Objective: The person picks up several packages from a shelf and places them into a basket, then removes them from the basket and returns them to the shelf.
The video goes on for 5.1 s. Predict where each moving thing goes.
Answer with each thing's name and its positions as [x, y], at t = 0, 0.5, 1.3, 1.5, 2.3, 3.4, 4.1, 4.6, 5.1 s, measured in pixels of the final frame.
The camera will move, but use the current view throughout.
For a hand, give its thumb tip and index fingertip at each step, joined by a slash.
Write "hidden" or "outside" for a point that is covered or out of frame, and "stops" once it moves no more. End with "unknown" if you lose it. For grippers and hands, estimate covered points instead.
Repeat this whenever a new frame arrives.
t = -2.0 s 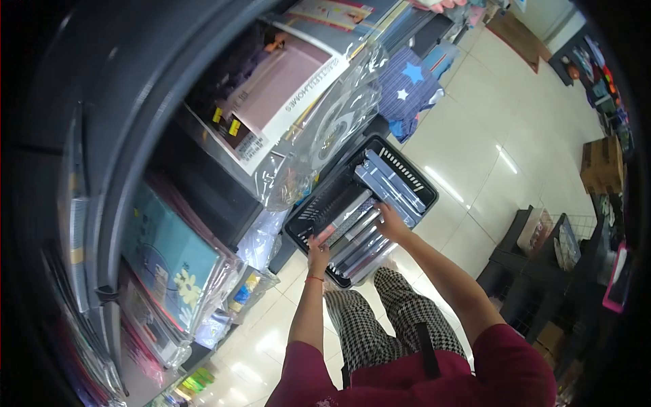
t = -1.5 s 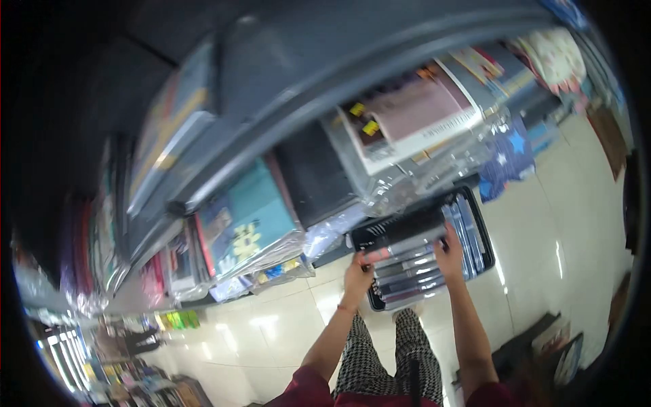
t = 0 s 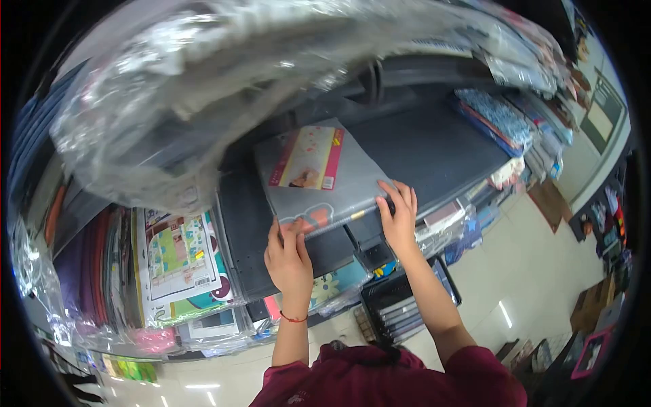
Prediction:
gray package with pink label: [320, 178] [342, 209] stops
gray package with orange car print: [409, 331] [410, 330] [413, 329] [424, 323] [398, 222] [344, 199] stops
blue checked package: hidden hidden hidden hidden hidden [440, 319] [420, 320] [484, 298] [351, 200]
left hand: [300, 237]/[297, 223] [341, 303]/[336, 290] [401, 341]/[387, 335] [410, 342]/[397, 331] [366, 316]/[350, 299] [357, 303]/[341, 293] [400, 337]/[395, 339] [445, 329]/[438, 328] [338, 284]/[324, 284]
right hand: [378, 199]/[383, 184] [423, 299]/[424, 287] [434, 320]/[436, 312] [444, 317]/[447, 310] [476, 260]/[480, 251] [425, 315]/[425, 303] [434, 320]/[436, 315] [525, 299]/[531, 289] [439, 230]/[449, 208]

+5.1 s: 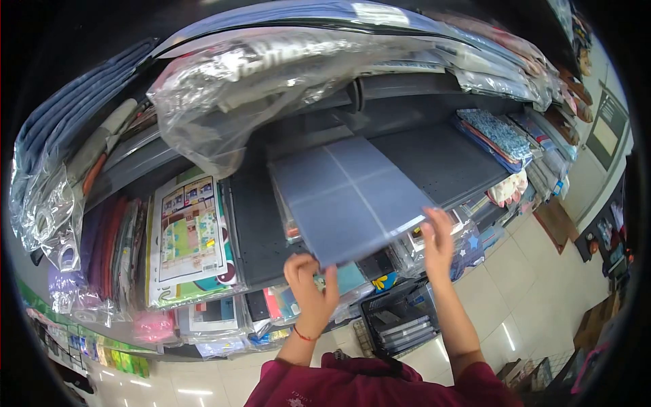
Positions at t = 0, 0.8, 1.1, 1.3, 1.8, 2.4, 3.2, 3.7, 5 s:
blue checked package: [348, 198] [345, 185] stops
gray striped package with blue label: hidden [407, 342] [407, 342] [407, 342] [409, 340] [491, 288] [335, 159] [339, 165] [361, 179]
left hand: [332, 269]/[319, 268] [297, 241]/[293, 238] [375, 332]/[379, 323] [387, 353]/[385, 350] [392, 350]/[387, 349] [450, 319]/[438, 321] [304, 213]/[295, 198] [304, 221]/[291, 208] [365, 282]/[346, 278]
right hand: [427, 229]/[437, 210] [434, 286]/[435, 274] [457, 350]/[456, 346] [445, 345]/[446, 337] [432, 334]/[435, 327] [542, 322]/[544, 318] [389, 182]/[396, 165] [387, 189]/[396, 167] [575, 340]/[583, 328]

